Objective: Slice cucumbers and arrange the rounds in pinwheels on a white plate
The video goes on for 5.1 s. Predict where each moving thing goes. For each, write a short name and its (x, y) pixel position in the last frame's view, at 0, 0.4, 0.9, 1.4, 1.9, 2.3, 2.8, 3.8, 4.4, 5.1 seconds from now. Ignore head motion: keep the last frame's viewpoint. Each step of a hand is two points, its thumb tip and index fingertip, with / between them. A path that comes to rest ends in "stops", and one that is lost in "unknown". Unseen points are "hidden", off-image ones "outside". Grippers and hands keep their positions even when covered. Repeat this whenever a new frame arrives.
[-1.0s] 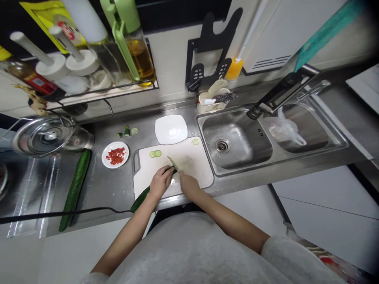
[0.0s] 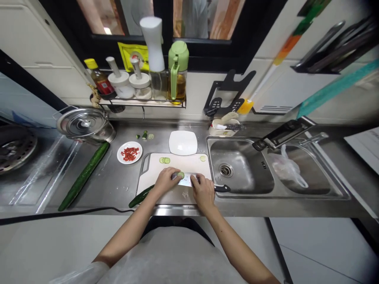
kitchen knife with black handle: (197, 183) (193, 183) (194, 182) (200, 182) (200, 181) (202, 178) (191, 179) (177, 183) (175, 184) (174, 181)
cucumber slice: (181, 174) (180, 173) (169, 161) stops
left hand: (181, 176)/(181, 172) (177, 171)/(178, 171) (165, 160)/(168, 159) (167, 159)/(169, 159) (171, 166)/(171, 165) (173, 184)/(176, 173) (165, 184)/(167, 174) (167, 182)/(171, 176) stops
right hand: (195, 183)/(192, 176) (195, 186)/(191, 178) (200, 187)/(195, 179) (205, 187)/(201, 179) (205, 186)/(202, 179) (203, 180)/(201, 179) (192, 182)/(191, 184) (183, 194)/(179, 192) (179, 194)/(176, 193) (178, 191)/(175, 191)

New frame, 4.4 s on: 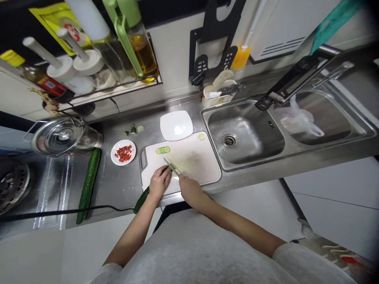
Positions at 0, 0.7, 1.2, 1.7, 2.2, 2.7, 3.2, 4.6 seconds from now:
kitchen knife with black handle: (177, 173) (176, 170) (176, 171) (176, 170) (178, 171) (179, 171) (178, 171) (199, 170)
left hand: (169, 173)/(172, 168) (169, 173)/(172, 168) (170, 173)/(172, 168) (170, 173)/(172, 167) (170, 173)/(172, 167) (170, 173)/(172, 166) (170, 173)/(172, 167) (176, 162)/(177, 163)
right hand: (184, 182)/(181, 181) (182, 179)/(180, 179) (183, 180)/(180, 179) (184, 182)/(181, 179) (186, 182)/(181, 179) (185, 181)/(181, 178) (186, 181)/(181, 177) (203, 173)/(196, 164)

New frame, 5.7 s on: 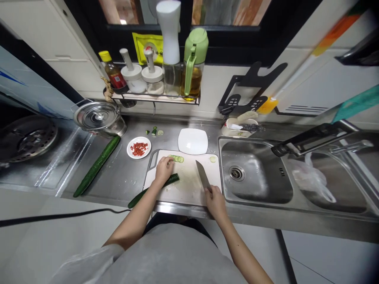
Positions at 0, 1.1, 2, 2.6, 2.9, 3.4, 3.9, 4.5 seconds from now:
kitchen knife with black handle: (207, 185) (185, 186) (182, 185) (182, 184) (186, 191) (185, 186) (184, 187) (182, 185)
left hand: (173, 161)/(174, 160) (172, 179)/(178, 175) stops
right hand: (207, 188)/(205, 187) (188, 195)/(186, 193) (187, 196)/(183, 194) (187, 195)/(182, 193) (191, 203)/(187, 201) (189, 199)/(185, 197) (190, 199)/(185, 197) (187, 197)/(183, 195)

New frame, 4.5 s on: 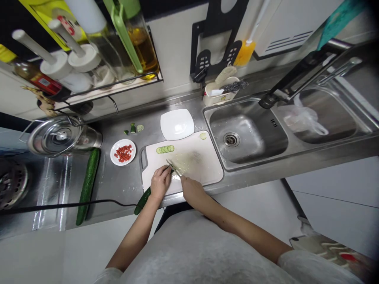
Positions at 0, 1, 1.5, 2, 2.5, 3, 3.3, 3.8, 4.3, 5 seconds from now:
kitchen knife with black handle: (179, 174) (179, 173) (179, 171) (178, 170) (184, 167) (196, 165) (199, 165) (201, 164) (196, 166) (182, 175)
cucumber slice: hidden hidden hidden (174, 163) (174, 163) (177, 162) (178, 161) (173, 149) stops
left hand: (169, 173)/(172, 168) (169, 173)/(173, 168) (169, 173)/(173, 167) (169, 172)/(173, 167) (165, 168)/(166, 162) (176, 160)/(176, 159) (173, 158)/(176, 156) (169, 147)/(172, 146) (163, 150)/(166, 149) (169, 172)/(172, 167)
right hand: (188, 185)/(183, 183) (187, 183)/(183, 181) (187, 181)/(183, 180) (186, 180)/(182, 178) (189, 174)/(186, 173) (200, 171)/(198, 170) (202, 172)/(201, 171) (206, 171)/(204, 171) (201, 173)/(200, 172) (188, 182)/(186, 181)

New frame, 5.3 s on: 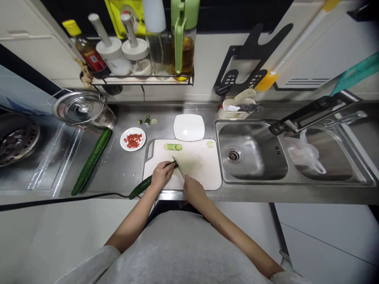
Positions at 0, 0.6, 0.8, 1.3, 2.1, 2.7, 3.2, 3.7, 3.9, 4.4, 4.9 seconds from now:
kitchen knife with black handle: (183, 174) (181, 173) (180, 172) (180, 171) (180, 170) (179, 169) (180, 170) (180, 169) (181, 169) (185, 168) (199, 172)
left hand: (173, 167)/(176, 164) (172, 168)/(175, 166) (172, 168)/(175, 166) (173, 168)/(175, 166) (173, 168)/(175, 166) (173, 168)/(176, 165) (173, 168)/(176, 165) (173, 168)/(176, 165) (173, 168)/(176, 165) (173, 167)/(175, 164) (180, 163)/(180, 160)

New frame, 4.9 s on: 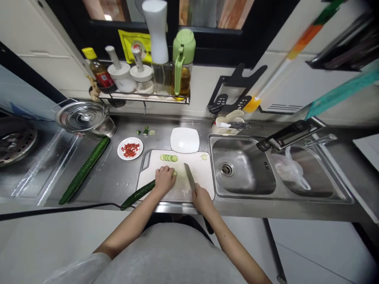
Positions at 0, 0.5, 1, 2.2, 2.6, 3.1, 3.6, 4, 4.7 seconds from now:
kitchen knife with black handle: (192, 184) (197, 188) (201, 188) (200, 194) (208, 198) (215, 193) (215, 192) (216, 193) (213, 189)
cucumber slice: (175, 174) (177, 173) (181, 160) stops
left hand: (175, 174)/(174, 171) (173, 172)/(177, 171) (180, 162)/(183, 163) (190, 179)/(193, 179) (194, 188)/(196, 187) (203, 178)/(206, 178) (205, 157)/(209, 157) (206, 154)/(209, 151) (205, 154)/(208, 153)
right hand: (195, 191)/(194, 189) (200, 193)/(197, 191) (204, 193)/(202, 192) (206, 198)/(201, 193) (215, 205)/(208, 198) (222, 201)/(216, 193) (225, 202)/(218, 195) (225, 202)/(219, 196) (219, 197)/(215, 193)

